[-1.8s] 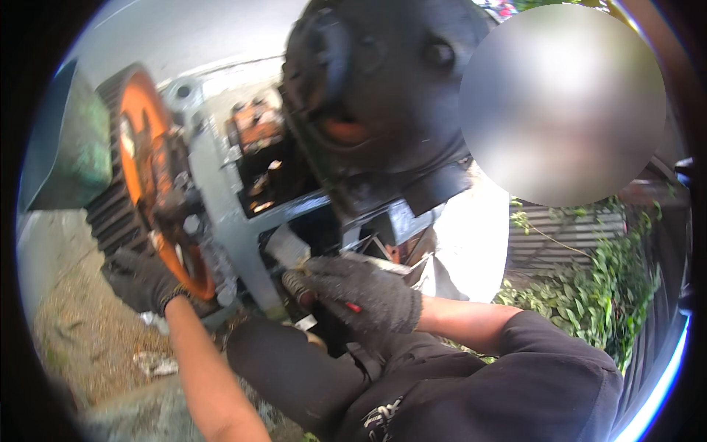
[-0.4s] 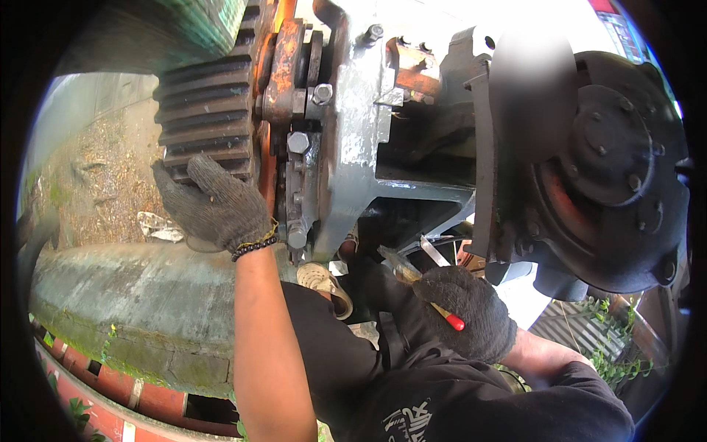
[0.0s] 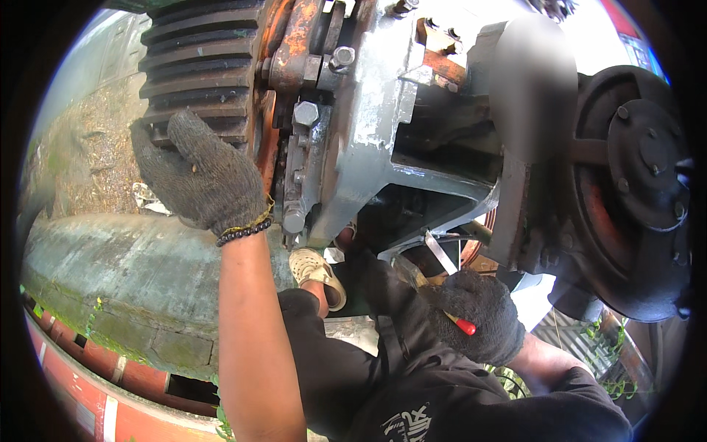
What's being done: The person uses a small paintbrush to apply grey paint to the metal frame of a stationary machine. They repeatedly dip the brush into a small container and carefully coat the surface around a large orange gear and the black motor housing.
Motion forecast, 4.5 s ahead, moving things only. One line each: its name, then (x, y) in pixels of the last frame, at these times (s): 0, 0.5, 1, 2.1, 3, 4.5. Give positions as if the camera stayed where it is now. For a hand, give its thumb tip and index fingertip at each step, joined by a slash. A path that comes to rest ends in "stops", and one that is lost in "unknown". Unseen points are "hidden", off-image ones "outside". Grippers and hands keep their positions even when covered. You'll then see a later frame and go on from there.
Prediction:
paintbrush with red-tipped wooden handle: (432, 296) (433, 298) (553, 277) hidden hidden (455, 108)
left hand: (185, 102)/(174, 113) (193, 102)/(146, 117) (191, 101)/(144, 119) stops
right hand: (435, 319)/(424, 296) (435, 323)/(428, 295) (524, 281)/(538, 249) (466, 128)/(461, 112) (472, 128)/(478, 118) (460, 128)/(458, 119)

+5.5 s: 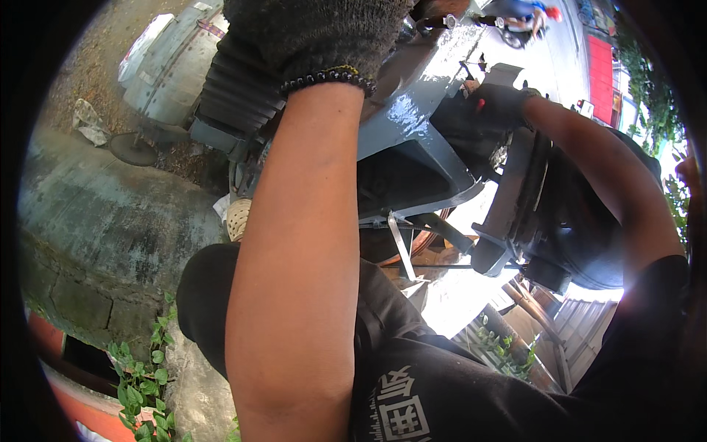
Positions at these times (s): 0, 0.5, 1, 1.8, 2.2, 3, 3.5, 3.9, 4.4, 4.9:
paintbrush with red-tipped wooden handle: (476, 109) (475, 134) (470, 132) (473, 115) (475, 106) (475, 128) (469, 117) (480, 89) (602, 62) hidden
right hand: (478, 124)/(482, 121) (480, 136)/(484, 132) (479, 136)/(483, 135) (479, 131)/(484, 131) (478, 116)/(478, 122) (472, 135)/(473, 137) (478, 128)/(478, 124) (498, 120)/(494, 118) (597, 55)/(595, 71) unknown

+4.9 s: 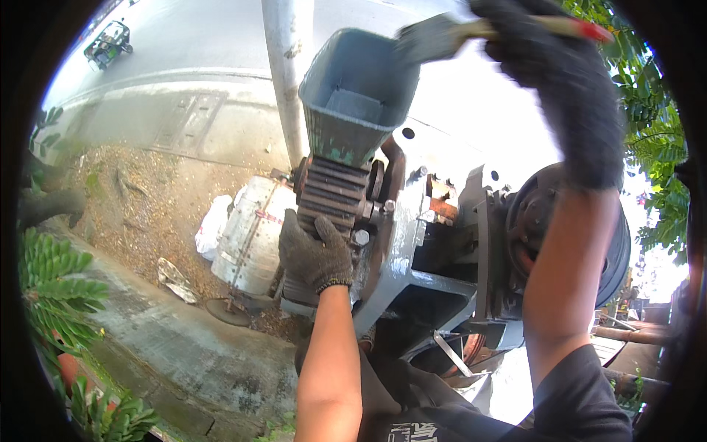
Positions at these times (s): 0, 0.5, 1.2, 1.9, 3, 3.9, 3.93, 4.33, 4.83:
paintbrush with red-tipped wooden handle: (497, 31) (347, 74) (440, 82) (506, 208) (440, 240) (453, 258) (454, 255) (449, 242) (455, 251)
right hand: (484, 17)/(478, 14) (336, 82)/(347, 74) (472, 96)/(450, 92) (543, 208)/(532, 213) (443, 251)/(450, 251) (452, 259)/(446, 250) (454, 257)/(448, 248) (457, 252)/(457, 246) (456, 253)/(454, 248)

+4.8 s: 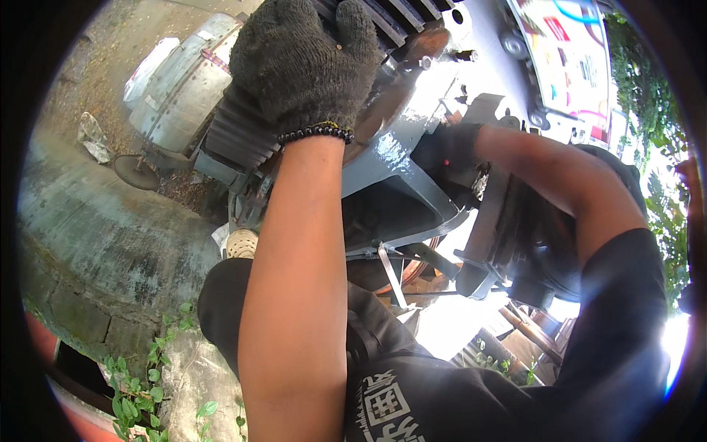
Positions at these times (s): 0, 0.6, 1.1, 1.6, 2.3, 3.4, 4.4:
paintbrush with red-tipped wooden handle: (445, 162) (440, 157) (451, 155) (439, 157) (455, 145) (451, 151) (472, 120)
right hand: (446, 164)/(444, 159) (443, 165)/(444, 159) (454, 168)/(453, 161) (438, 168)/(434, 159) (459, 153)/(465, 148) (455, 158)/(451, 150) (474, 133)/(474, 136)

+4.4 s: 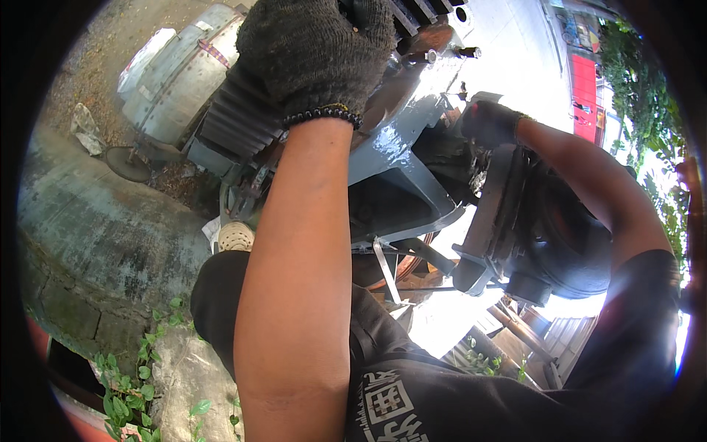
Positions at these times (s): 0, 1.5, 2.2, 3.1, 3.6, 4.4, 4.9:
paintbrush with red-tipped wooden handle: (467, 114) (466, 124) (458, 117) (469, 109) (465, 114) (457, 114) (422, 145)
right hand: (469, 127)/(469, 131) (472, 126)/(474, 129) (464, 123)/(458, 120) (469, 115)/(478, 122) (477, 130)/(478, 127) (462, 120)/(466, 109) (417, 145)/(421, 143)

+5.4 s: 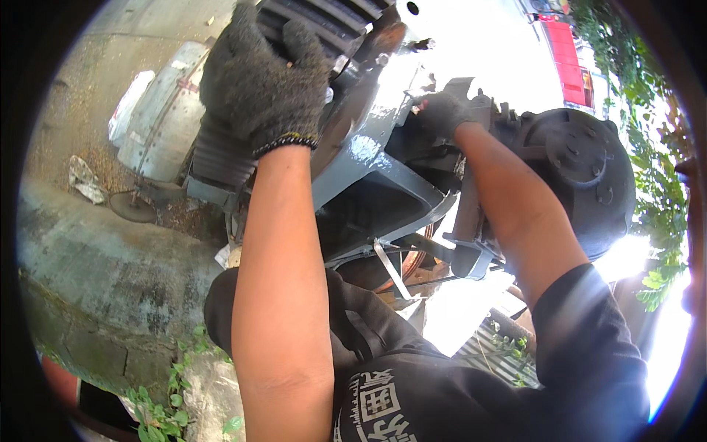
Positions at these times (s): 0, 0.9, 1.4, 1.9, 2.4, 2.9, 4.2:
paintbrush with red-tipped wooden handle: (420, 108) (423, 106) (428, 104) (426, 105) (425, 92) (426, 110) (416, 103)
left hand: (305, 19)/(252, 25) (294, 21)/(238, 8) (306, 17)/(247, 3) (306, 16)/(247, 3) (303, 19)/(243, 7) (311, 17)/(256, 23) (298, 21)/(246, 10)
right hand: (425, 117)/(431, 113) (442, 128)/(441, 122) (431, 117)/(433, 110) (434, 121)/(437, 115) (426, 105)/(433, 103) (431, 124)/(431, 116) (417, 137)/(419, 124)

